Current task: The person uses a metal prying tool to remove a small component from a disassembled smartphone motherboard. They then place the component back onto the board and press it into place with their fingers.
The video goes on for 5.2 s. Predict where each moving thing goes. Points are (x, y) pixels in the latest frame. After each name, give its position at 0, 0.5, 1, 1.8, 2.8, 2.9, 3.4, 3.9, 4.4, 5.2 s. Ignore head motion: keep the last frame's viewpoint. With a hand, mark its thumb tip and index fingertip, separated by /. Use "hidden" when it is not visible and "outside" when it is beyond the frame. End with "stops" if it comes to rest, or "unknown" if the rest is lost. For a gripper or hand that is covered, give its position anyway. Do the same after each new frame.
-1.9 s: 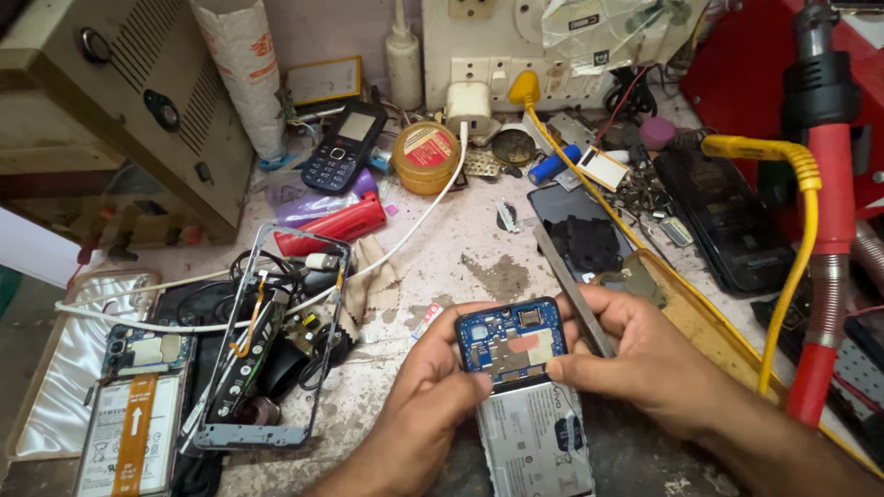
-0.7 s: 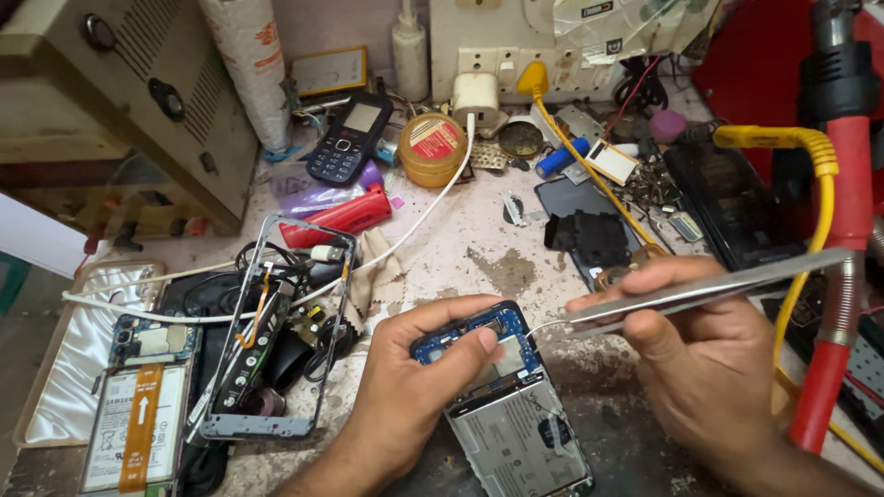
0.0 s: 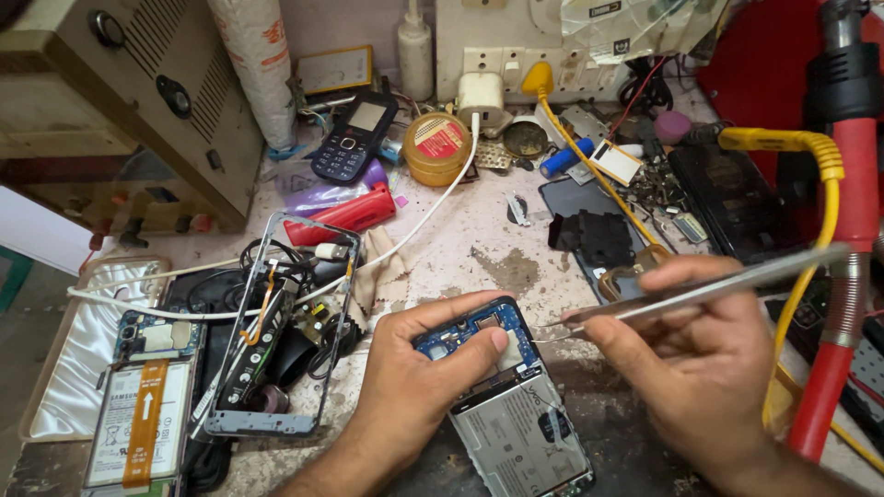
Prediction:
opened smartphone with blue motherboard: (500, 396) (512, 404) (507, 390) (531, 393) (566, 400) (568, 399) (563, 400) (560, 402) (577, 409) (566, 413)
long metal tweezers: (698, 291) (729, 349) (545, 436) (634, 416) (625, 269) (629, 269) (641, 337) (633, 347) (608, 266) (642, 318)
left hand: (503, 340)/(510, 308) (518, 357)/(520, 312) (507, 351)/(491, 329) (499, 334)/(518, 317) (496, 339)/(522, 324) (495, 338)/(521, 320) (489, 341)/(495, 330) (497, 336)/(492, 331) (503, 342)/(499, 335) (492, 349)/(500, 337)
right hand: (605, 326)/(652, 272) (602, 347)/(691, 299) (546, 409)/(557, 386) (529, 358)/(541, 324) (576, 314)/(577, 266) (574, 311)/(573, 266) (556, 348)/(572, 322) (548, 347)/(564, 322) (558, 312)/(563, 289) (555, 344)/(561, 315)

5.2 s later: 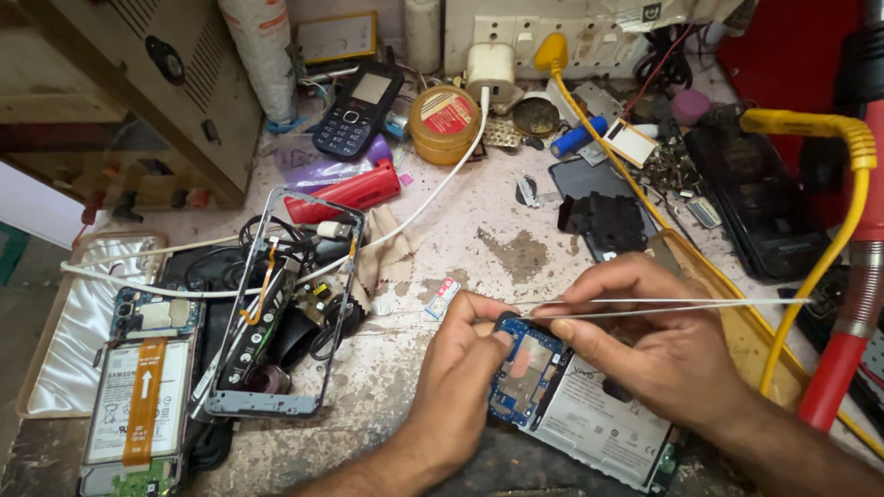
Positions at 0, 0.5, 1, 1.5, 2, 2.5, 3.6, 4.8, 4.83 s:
long metal tweezers: (663, 306) (660, 307) (634, 305) (657, 269) (655, 276) (654, 279) (653, 282) (671, 294) (672, 297)
left hand: (502, 335)/(510, 323) (493, 329)/(512, 322) (523, 339)/(520, 323) (530, 342)/(528, 324) (540, 342)/(531, 327) (542, 342)/(530, 330) (528, 338)/(521, 330) (518, 333)/(518, 332) (518, 333)/(517, 333)
right hand: (569, 331)/(577, 302) (568, 335)/(574, 303) (566, 331)/(571, 305) (581, 295)/(584, 284) (578, 297)/(585, 294) (572, 300)/(582, 293) (569, 302)/(581, 296) (572, 318)/(585, 313) (570, 320)/(585, 315)

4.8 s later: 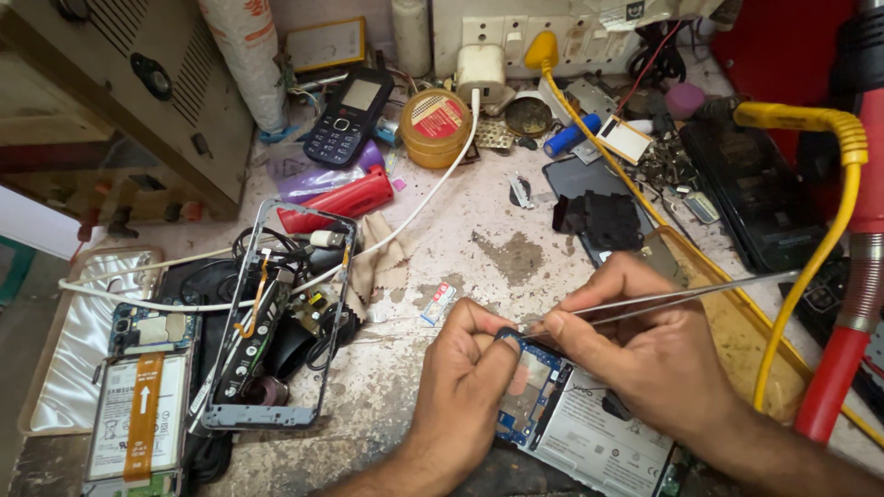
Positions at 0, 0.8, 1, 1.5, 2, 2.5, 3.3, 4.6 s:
opened smartphone with blue motherboard: (580, 416) (582, 420) (579, 417) (580, 420) (568, 410) stops
long metal tweezers: (663, 300) (649, 289) (644, 288) (647, 295) (682, 349) (683, 366) (615, 260) (660, 313)
right hand: (562, 326)/(576, 320) (573, 315)/(582, 306) (568, 316)/(577, 306) (566, 321)/(576, 314) (567, 353)/(563, 325) (554, 360)/(557, 333) (553, 310)/(546, 298) (562, 342)/(564, 316)

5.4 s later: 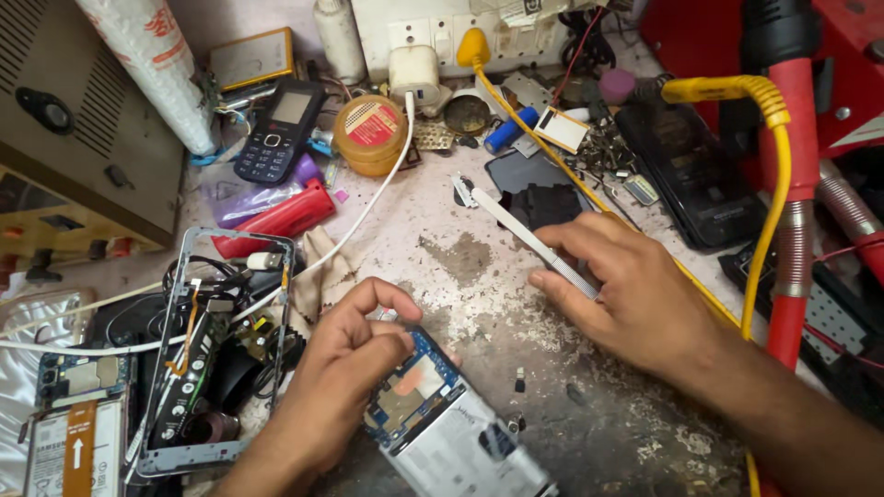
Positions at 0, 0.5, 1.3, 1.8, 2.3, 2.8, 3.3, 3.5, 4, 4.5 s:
opened smartphone with blue motherboard: (453, 428) (432, 450) (459, 429) (475, 375) (489, 377) (482, 375) (485, 377) (484, 376) (490, 375) (497, 380)
long metal tweezers: (536, 244) (513, 284) (481, 280) stops
left hand: (406, 344)/(415, 320) (416, 371)/(417, 341) (429, 341)/(414, 312) (444, 365)/(466, 312) (463, 382)/(474, 300) (460, 374)/(469, 296) (463, 375)/(472, 298) (461, 375)/(470, 298) (467, 376)/(475, 301) (477, 382)/(481, 304)
right hand: (535, 282)/(538, 242) (522, 306)/(535, 276) (506, 367)/(484, 331) (549, 303)/(522, 293) (553, 305)/(536, 307) (543, 316)/(534, 268) (550, 304)/(534, 264) (555, 301)/(527, 277) (551, 315)/(529, 280) (555, 315)/(535, 297)

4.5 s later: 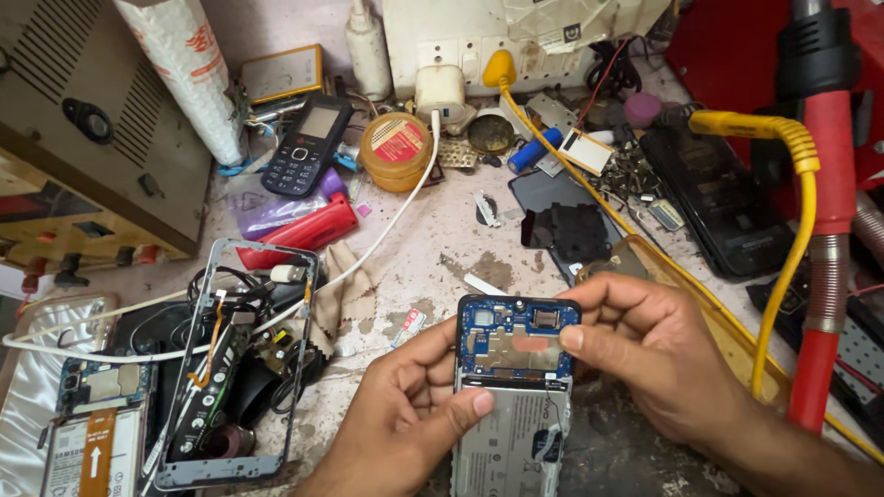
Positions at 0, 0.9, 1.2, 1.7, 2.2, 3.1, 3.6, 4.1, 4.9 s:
opened smartphone with blue motherboard: (512, 400) (509, 408) (511, 410) (511, 409) (510, 406) (499, 404) (495, 401) (451, 404) (444, 410)
long metal tweezers: (486, 287) (486, 287) (486, 287) (486, 287) (486, 287) (486, 287) (486, 287) (524, 310) (607, 329)
left hand: (492, 402)/(497, 321) (490, 407)/(501, 328) (495, 411)/(498, 320) (491, 410)/(493, 319) (491, 407)/(494, 318) (485, 402)/(486, 314) (480, 395)/(485, 312) (445, 375)/(445, 298) (472, 456)/(444, 324)
right hand: (572, 336)/(552, 317) (583, 330)/(575, 339) (595, 338)/(578, 342) (582, 331)/(571, 341) (587, 337)/(575, 340) (568, 320)/(543, 325) (571, 338)/(538, 310) (551, 350)/(558, 317) (544, 385)/(523, 356)

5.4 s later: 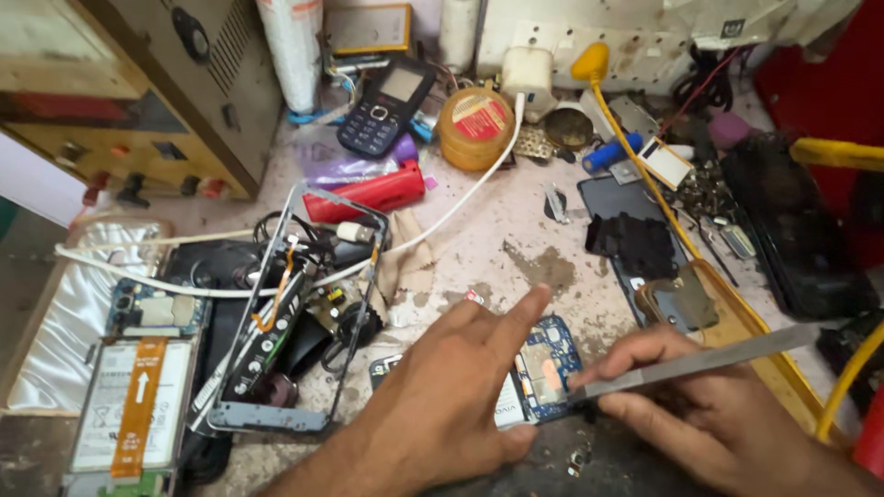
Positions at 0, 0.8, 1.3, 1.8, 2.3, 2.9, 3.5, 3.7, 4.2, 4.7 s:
long metal tweezers: (693, 364) (664, 308) (630, 318) (647, 433) (657, 371) (642, 462) (628, 416) (631, 424) (641, 446) (654, 474)
left hand: (524, 446)/(528, 292) (511, 436)/(510, 273) (518, 441)/(521, 275) (516, 440)/(519, 274) (516, 440)/(518, 277) (520, 438)/(523, 278) (512, 437)/(511, 263) (514, 437)/(511, 263) (513, 437)/(519, 279) (532, 419)/(514, 273)
right hand: (612, 401)/(603, 377) (625, 366)/(628, 358) (602, 380)/(602, 319) (578, 449)/(607, 414) (592, 417)/(624, 378) (584, 465)/(629, 452) (576, 446)/(585, 417) (589, 479)/(608, 461) (599, 487)/(571, 433) (592, 451)/(626, 435)

